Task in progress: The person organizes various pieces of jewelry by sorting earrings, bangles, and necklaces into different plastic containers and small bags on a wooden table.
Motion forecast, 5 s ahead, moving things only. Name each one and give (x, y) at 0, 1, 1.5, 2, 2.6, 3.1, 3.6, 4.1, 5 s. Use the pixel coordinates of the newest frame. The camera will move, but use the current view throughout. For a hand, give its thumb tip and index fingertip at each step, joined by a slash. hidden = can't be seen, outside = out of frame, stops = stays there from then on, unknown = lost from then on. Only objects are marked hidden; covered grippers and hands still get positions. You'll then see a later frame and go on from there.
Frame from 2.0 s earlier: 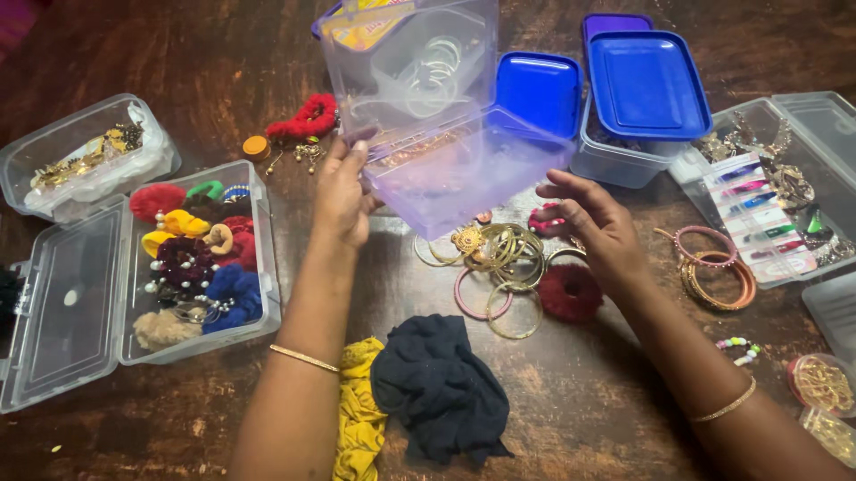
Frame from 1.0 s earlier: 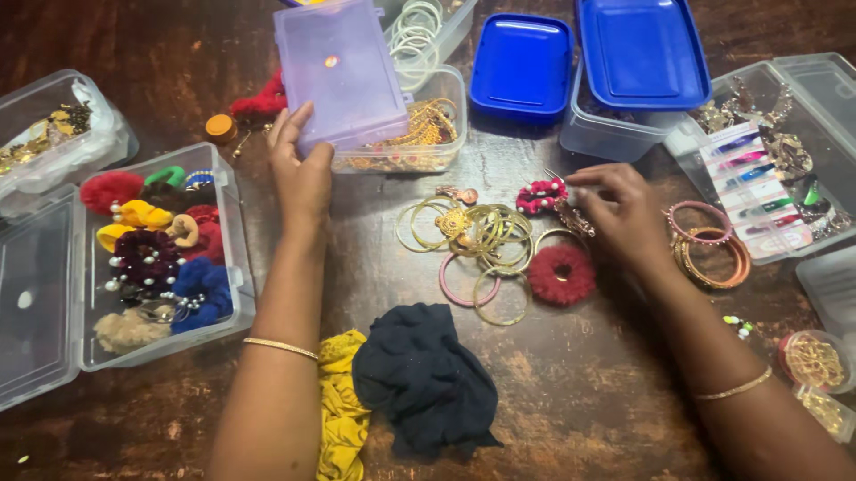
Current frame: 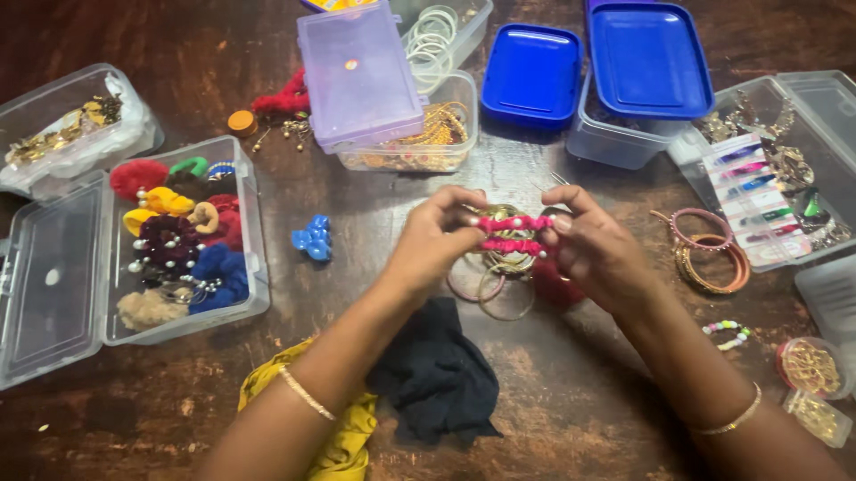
pink scrunchie with pearls: (512, 234) (148, 260) (134, 252) (135, 264) stops
fluffy dark red scrunchie: (554, 282) (554, 282) (554, 272) (554, 262) (534, 251) (321, 207) (160, 280) (159, 298) (174, 284)
left hand: (484, 240)/(491, 211) (118, 242)/(113, 239) (152, 224)/(145, 217) (494, 291)/(499, 259) (458, 249)/(455, 220) (311, 194)/(284, 175) (154, 263)/(137, 262) (173, 287)/(164, 278) (425, 249)/(423, 233)
right hand: (558, 224)/(547, 203) (178, 261)/(178, 249) (457, 234)/(449, 222) (579, 284)/(583, 270) (622, 238)/(620, 241) (530, 251)/(528, 246) (230, 304)/(196, 289) (184, 354)/(179, 315) (506, 253)/(476, 233)

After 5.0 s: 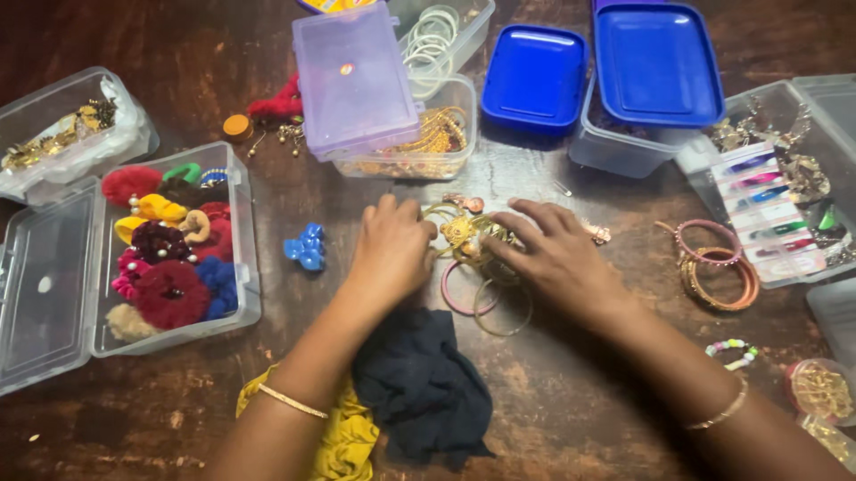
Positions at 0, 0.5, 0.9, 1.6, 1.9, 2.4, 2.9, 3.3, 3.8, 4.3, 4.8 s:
bunch of gold bangles: (498, 242) (499, 236) (548, 196) (565, 209) (579, 199) (642, 157) (630, 147) (458, 188) (434, 197) (464, 209) (457, 211)
gold chain with pendant: (459, 234) (459, 234) (471, 230) (528, 223) (538, 211) (538, 188) (404, 208) stops
left hand: (433, 254)/(431, 238) (422, 265)/(422, 256) (422, 235)/(416, 233) (512, 239)/(514, 217) (530, 229)/(529, 219) (461, 213)/(455, 211) (420, 195)/(414, 185) (431, 171)/(450, 134) (431, 176)/(447, 140) (497, 232)/(508, 182) (476, 206)/(485, 175)
right hand: (517, 258)/(486, 238) (515, 253)/(519, 237) (570, 189)/(560, 195) (614, 204)/(586, 207) (634, 193)/(608, 192) (703, 153)/(687, 175) (682, 138)/(659, 151) (507, 197)/(499, 186) (532, 260)/(531, 245) (553, 229)/(548, 213) (557, 254)/(566, 235)

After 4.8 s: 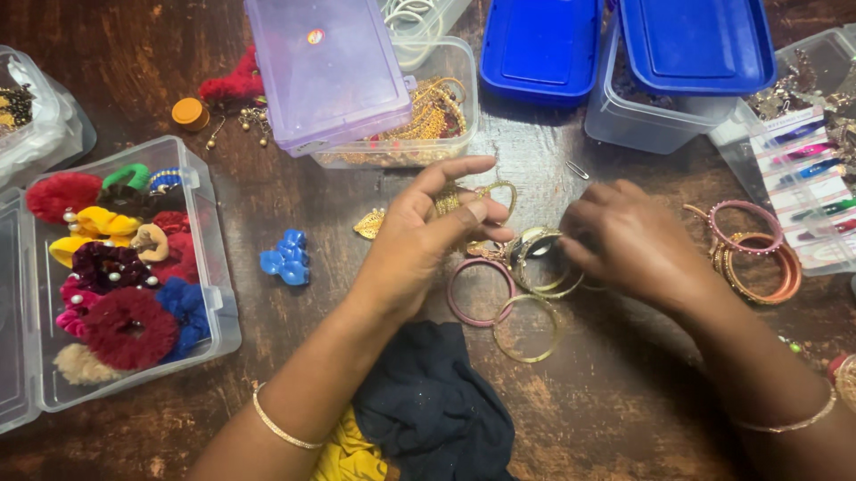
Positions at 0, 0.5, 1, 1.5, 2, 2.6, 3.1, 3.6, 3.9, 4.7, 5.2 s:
translucent purple hinged box: (326, 60) (326, 60) (326, 60) (326, 60) (326, 60) (326, 60) (326, 60) (326, 60) (326, 60) (270, 66) (210, 86)
bunch of gold bangles: (456, 210) (494, 236) (420, 183) (431, 195) (464, 207) (484, 223) (508, 228) (520, 230) (522, 237) (590, 170) (590, 159)
wide gold bangle: (592, 260) (592, 258) (592, 257) (525, 314) (534, 308) (565, 229) (528, 222) (540, 226) (547, 237) hidden hidden
thin gold bangle: (526, 327) (526, 327) (526, 327) (526, 327) (525, 323) (557, 228) (529, 222) hidden hidden hidden hidden
clear tub of gold necklaces: (405, 112) (405, 112) (405, 112) (405, 112) (405, 112) (405, 112) (405, 112) (405, 112) (405, 112) (346, 120) (264, 194)
clear rectangular bangle tub: (419, 23) (419, 23) (419, 23) (419, 23) (419, 23) (419, 23) (419, 23) (419, 23) (419, 23) (419, 23) outside
left hand: (479, 207)/(488, 167) (508, 214)/(510, 152) (423, 168)/(416, 111) (419, 163)/(447, 131) (423, 162)/(482, 142) (459, 176)/(509, 158) (468, 191)/(518, 161) (483, 210)/(532, 164) (500, 218)/(528, 169) (395, 173)/(401, 170) (433, 36)/outside
right hand: (567, 250)/(576, 227) (550, 250)/(569, 223) (578, 297)/(594, 274) (547, 370)/(539, 333) (550, 346)/(549, 327) (575, 267)/(585, 266) (527, 270)/(530, 235) (496, 282)/(493, 258) (501, 275)/(490, 256) (579, 177)/(564, 163) (585, 182)/(573, 165)

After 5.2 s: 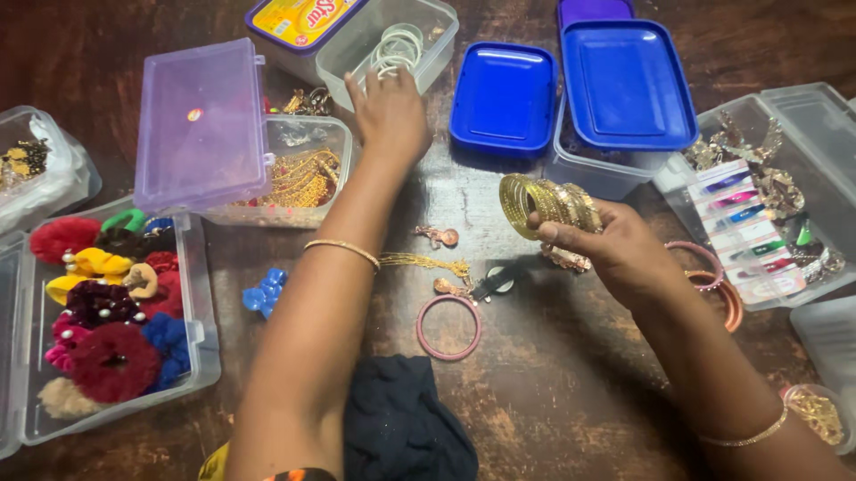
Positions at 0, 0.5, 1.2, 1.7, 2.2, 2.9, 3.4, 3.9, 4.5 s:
bunch of gold bangles: (550, 211) (568, 204) (565, 205) (526, 215) (423, 203) (377, 208) (376, 203) (370, 211) (379, 206)
clear rectangular bangle tub: (391, 48) (393, 142) (402, 182) stops
bunch of white bangles: (397, 51) (396, 137) (413, 211) (395, 188) (394, 168) (386, 143) (383, 145) (396, 138) (405, 151)
left hand: (413, 101)/(398, 70) (424, 208)/(445, 178) (401, 177)/(412, 147) (379, 177)/(391, 148) (379, 140)/(376, 144) (357, 99)/(353, 82) (352, 113)/(359, 90) (376, 136)/(389, 124) (379, 164)/(395, 144)
right hand: (546, 232)/(536, 216) (565, 220)/(553, 203) (562, 222)/(552, 205) (527, 253)/(527, 219) (440, 218)/(436, 203) (403, 240)/(373, 215) (397, 227)/(396, 220) (392, 247)/(371, 223) (465, 221)/(467, 212)

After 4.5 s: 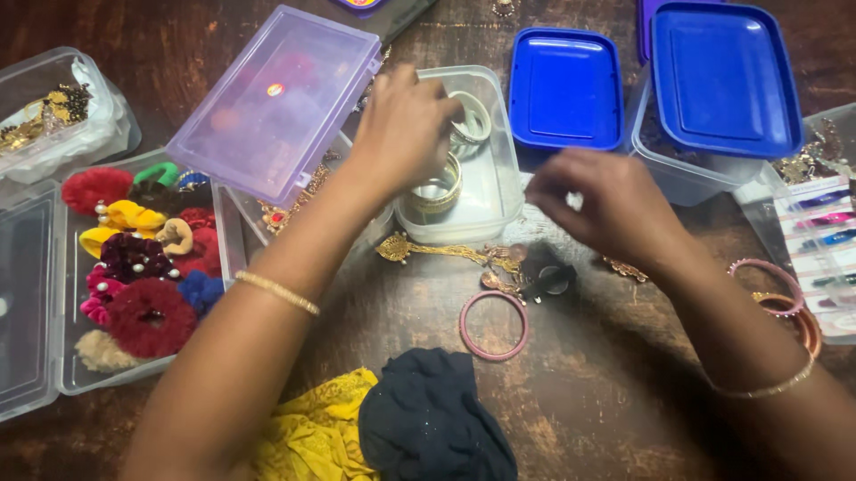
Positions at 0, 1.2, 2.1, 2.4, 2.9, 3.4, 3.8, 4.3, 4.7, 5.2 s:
ornate dangling earring: (507, 255) (458, 267) (477, 278) (482, 274) (583, 278) outside outside outside outside hidden
ornate dangling earring: (498, 282) (498, 282) (519, 271) (502, 274) (585, 281) outside outside outside outside outside
left hand: (439, 132)/(457, 112) (459, 262)/(456, 233) (473, 270)/(487, 244) (484, 285)/(484, 251) (574, 276)/(572, 240) outside outside outside outside outside
right hand: (530, 201)/(533, 193) (513, 260)/(504, 238) (527, 264)/(513, 266) (509, 269)/(499, 274) (610, 275)/(587, 263) outside outside outside outside outside

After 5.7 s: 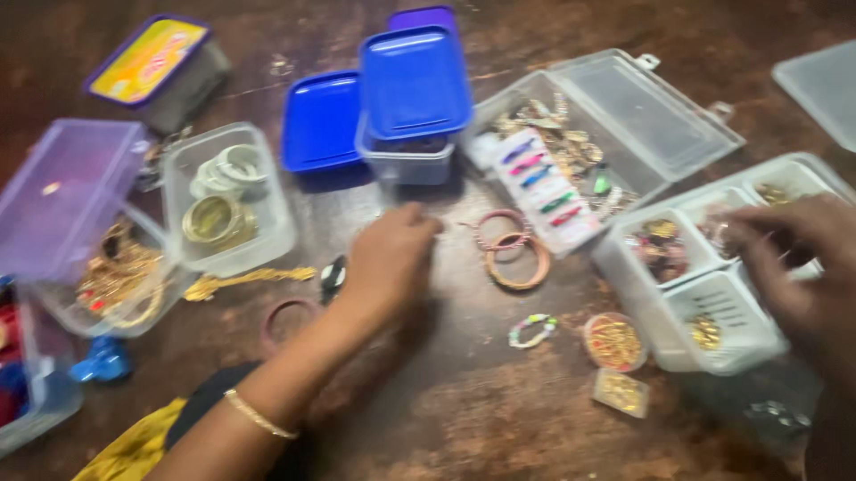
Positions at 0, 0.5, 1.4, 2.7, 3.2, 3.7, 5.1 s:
rose gold hair clip: (398, 243) (402, 242) (505, 163) hidden hidden hidden hidden
black wristwatch: (333, 277) (333, 277) (333, 277) (333, 277) (340, 282) (319, 302) (303, 328)
left hand: (426, 240)/(437, 229) (307, 265)/(310, 255) (495, 180)/(486, 162) (285, 316)/(291, 306) (288, 330)/(290, 313) (314, 334)/(305, 300) (295, 322)/(307, 298)
right hand: (724, 233)/(726, 208) (416, 264)/(407, 239) (536, 220)/(532, 202) (470, 311)/(459, 300) (366, 286)/(342, 273) (334, 295)/(326, 282) (404, 216)/(406, 202)

